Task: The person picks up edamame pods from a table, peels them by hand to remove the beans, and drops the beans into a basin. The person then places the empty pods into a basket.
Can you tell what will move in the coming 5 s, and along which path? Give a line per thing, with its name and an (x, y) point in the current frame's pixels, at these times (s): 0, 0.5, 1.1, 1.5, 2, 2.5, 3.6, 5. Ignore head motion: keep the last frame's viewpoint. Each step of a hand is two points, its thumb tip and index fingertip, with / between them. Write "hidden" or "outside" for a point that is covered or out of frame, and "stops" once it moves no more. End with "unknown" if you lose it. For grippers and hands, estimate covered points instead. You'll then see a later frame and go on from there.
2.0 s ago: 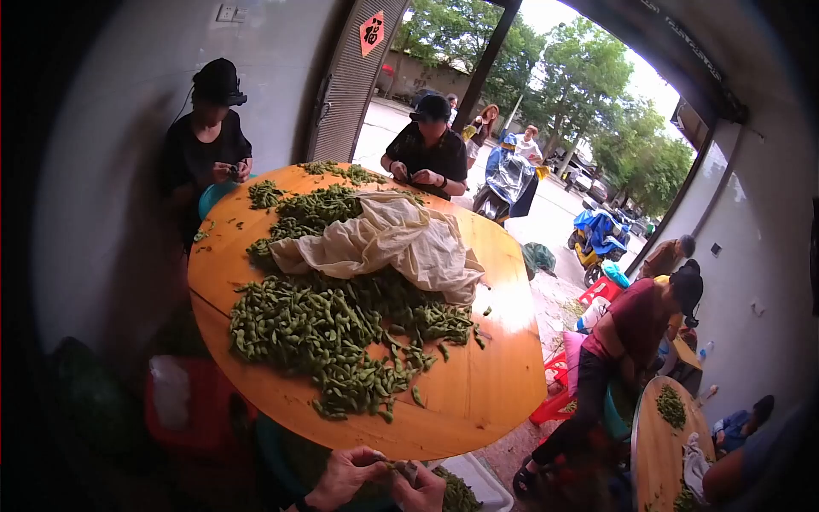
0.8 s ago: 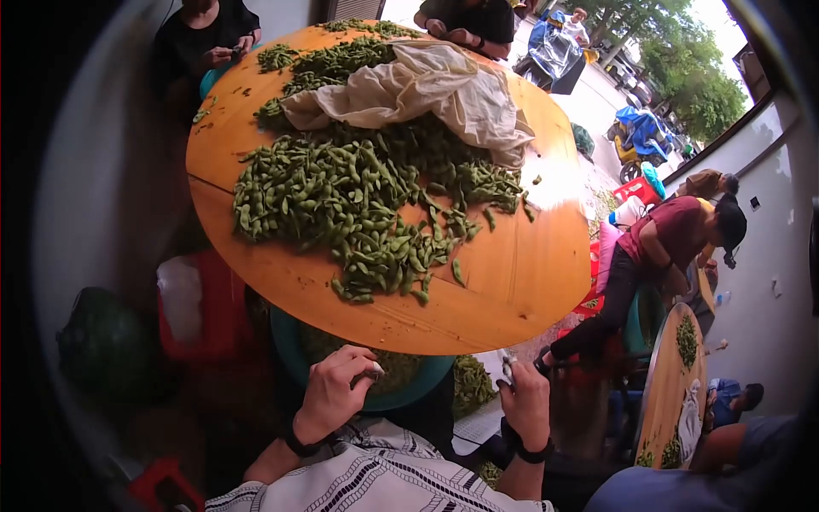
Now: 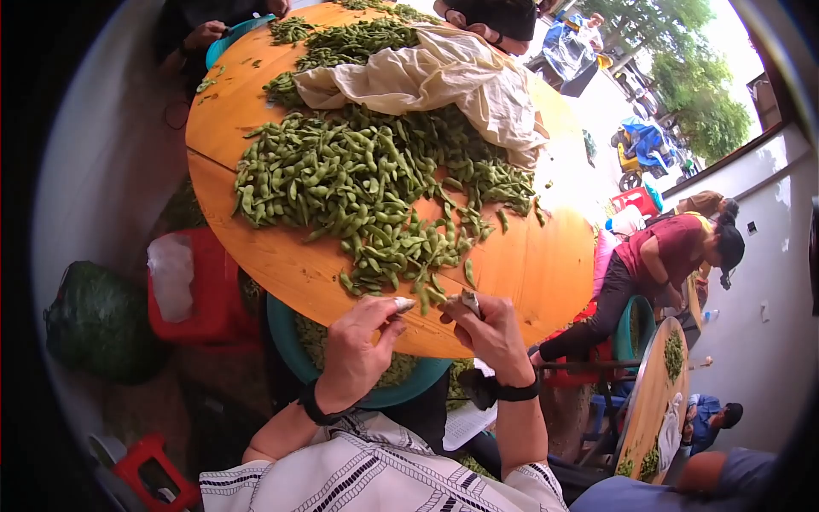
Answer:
green edamame pod: (438, 298) (428, 341) (402, 332) (407, 337) (409, 349) (399, 368) (409, 357) (411, 326)
left hand: (399, 323)/(406, 306) (426, 348)/(422, 332) (393, 320)/(396, 318) (401, 330)/(398, 327) (409, 337)/(403, 341) (405, 342)/(405, 355) (402, 352)/(405, 344) (417, 310)/(415, 301)
right hand: (449, 305)/(451, 319) (434, 344)/(432, 360) (422, 362)/(410, 334) (425, 369)/(412, 338) (421, 376)/(410, 358) (417, 389)/(403, 374) (419, 355)/(416, 354) (462, 367)/(453, 343)

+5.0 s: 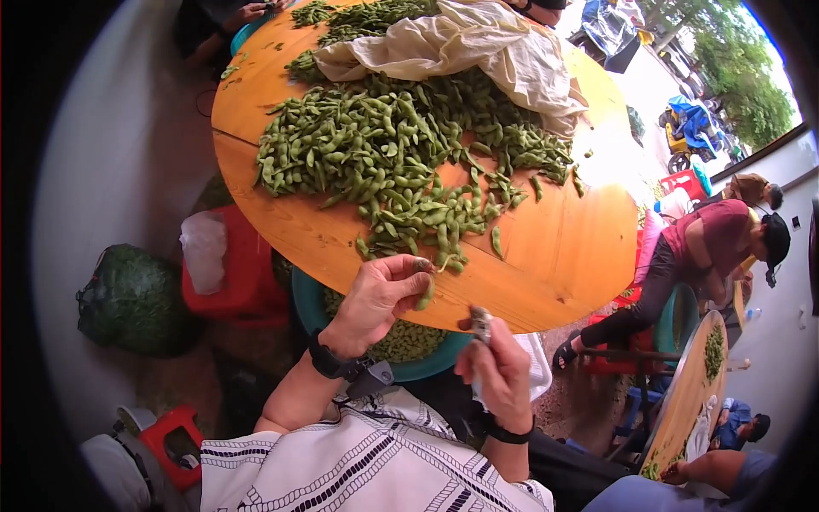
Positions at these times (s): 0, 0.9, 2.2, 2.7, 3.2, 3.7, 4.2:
green edamame pod: (425, 294) (430, 304) (423, 311) (424, 314) (427, 308) (426, 311) (415, 309)
left hand: (429, 276)/(429, 268) (430, 288)/(416, 276) (419, 307)/(420, 298) (424, 300)/(423, 305) (423, 296)/(413, 306) (418, 294)/(423, 304) (418, 308)/(417, 314)
right hand: (476, 343)/(468, 316) (443, 337)/(437, 313) (438, 340)/(430, 324) (442, 311)/(435, 313) (436, 321)/(443, 311) (445, 319)/(442, 311) (439, 292)/(438, 272)

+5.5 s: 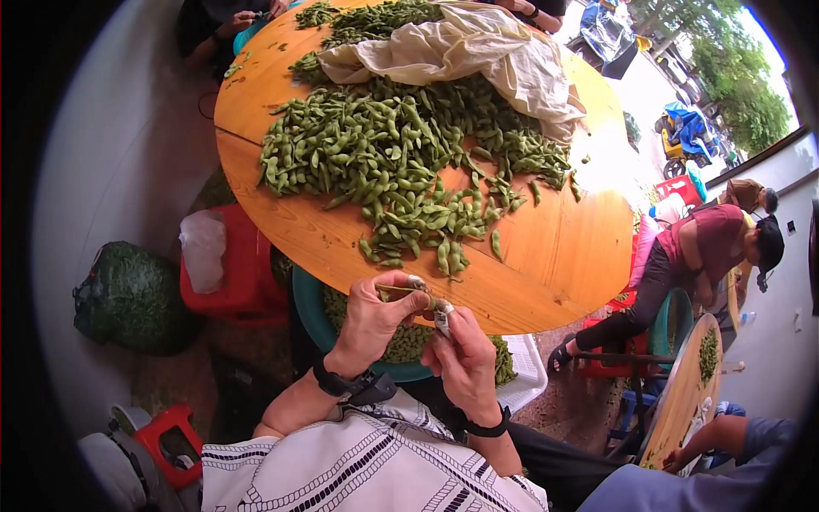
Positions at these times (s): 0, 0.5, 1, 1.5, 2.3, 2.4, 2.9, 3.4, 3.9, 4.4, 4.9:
green edamame pod: (425, 302) (413, 318) (421, 307) (423, 316) (436, 335) (434, 335) (423, 334) (405, 323) (556, 365) hidden hidden
green edamame pod: hidden hidden hidden hidden hidden hidden hidden hidden hidden (442, 263) (444, 280)
left hand: (429, 293)/(423, 288) (415, 315)/(414, 313) (438, 315)/(424, 290) (428, 316)/(429, 305) (430, 333)/(440, 326) (430, 341)/(443, 332) (426, 346)/(436, 339) (406, 333)/(420, 315) (435, 271)/(449, 255) (432, 246)/(436, 242) (442, 275)/(446, 265)
right hand: (436, 335)/(430, 314) (428, 357)/(418, 342) (442, 347)/(441, 311) (443, 350)/(433, 331) (451, 340)/(444, 345) (452, 338)/(444, 353) (438, 340)/(433, 342) (426, 336)/(423, 329) (553, 370)/(550, 366) (545, 355)/(547, 346) (449, 299)/(449, 305)

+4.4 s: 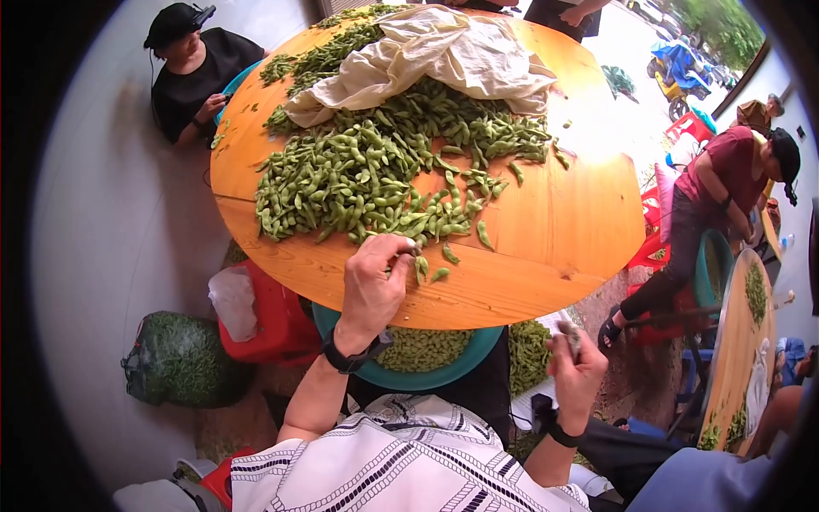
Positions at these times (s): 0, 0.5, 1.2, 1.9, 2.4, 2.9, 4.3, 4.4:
green edamame pod: (421, 266) (417, 282) (414, 297) (394, 349) (415, 312) (422, 310) (420, 318) (414, 313)
left hand: (408, 253)/(410, 248) (408, 278)/(416, 267) (419, 300)/(404, 293) (397, 329)/(400, 334) (419, 320)/(411, 304) (411, 308)/(411, 297) (405, 316)/(403, 304) (401, 311)/(398, 300)
right hand: (557, 337)/(557, 326) (428, 299)/(430, 305) (439, 334)/(425, 310) (422, 365)/(405, 359) (440, 345)/(430, 314) (430, 328)/(436, 322) (422, 334)/(430, 322) (422, 333)/(431, 324)

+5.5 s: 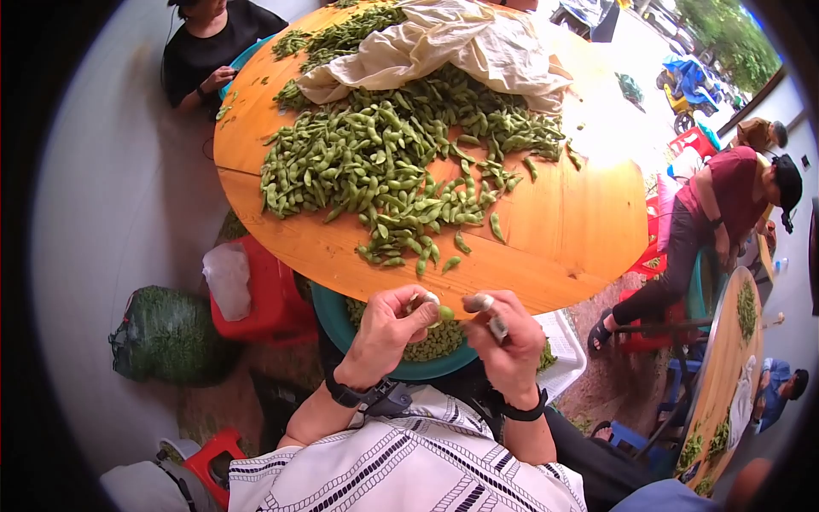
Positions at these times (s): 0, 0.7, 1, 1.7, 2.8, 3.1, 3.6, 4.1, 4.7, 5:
green edamame pod: (443, 312) (448, 326) (446, 322) (437, 335) (458, 313) (447, 310) (436, 288) (439, 320) (435, 294) (435, 296)
left hand: (439, 303)/(438, 309) (436, 323)/(434, 314) (430, 316)/(432, 306) (426, 330)/(432, 319) (431, 299)/(430, 289) (438, 315)/(446, 319) (434, 308)/(429, 304) (425, 309)/(431, 316) (439, 312)/(433, 303) (429, 303)/(433, 299)
right hand: (464, 325)/(471, 306) (460, 324)/(454, 318) (453, 331)/(454, 322) (449, 340)/(450, 339) (456, 335)/(449, 340) (453, 341)/(439, 340) (453, 353)/(444, 321) (441, 364)/(426, 348) (458, 348)/(453, 315) (443, 331)/(457, 321)

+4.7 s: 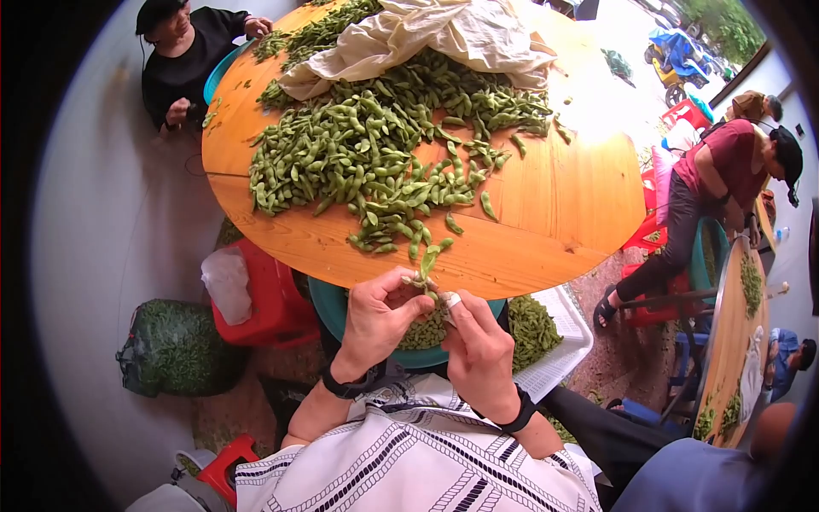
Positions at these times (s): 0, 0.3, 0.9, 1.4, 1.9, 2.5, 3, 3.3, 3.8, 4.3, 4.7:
green edamame pod: (427, 276) (427, 278) (418, 286) (418, 291) (430, 289) (424, 291) (435, 296) (432, 317) (406, 306) (409, 313) (529, 317)
left hand: (433, 295)/(427, 287) (421, 286)/(425, 282) (429, 314)/(428, 290) (422, 315)/(424, 297) (415, 304)/(432, 302) (419, 302)/(424, 302) (421, 312)/(428, 302) (441, 311)/(428, 314) (408, 307)/(406, 305) (412, 317)/(415, 306) (413, 292)/(413, 277)
right hand: (456, 331)/(447, 297) (438, 314)/(451, 303) (447, 309)/(459, 291) (434, 319)/(454, 304) (437, 330)/(448, 309) (445, 336)/(448, 312) (453, 325)/(461, 315) (451, 321)/(450, 326) (447, 330)/(444, 322) (440, 327)/(437, 317) (540, 330)/(536, 324)

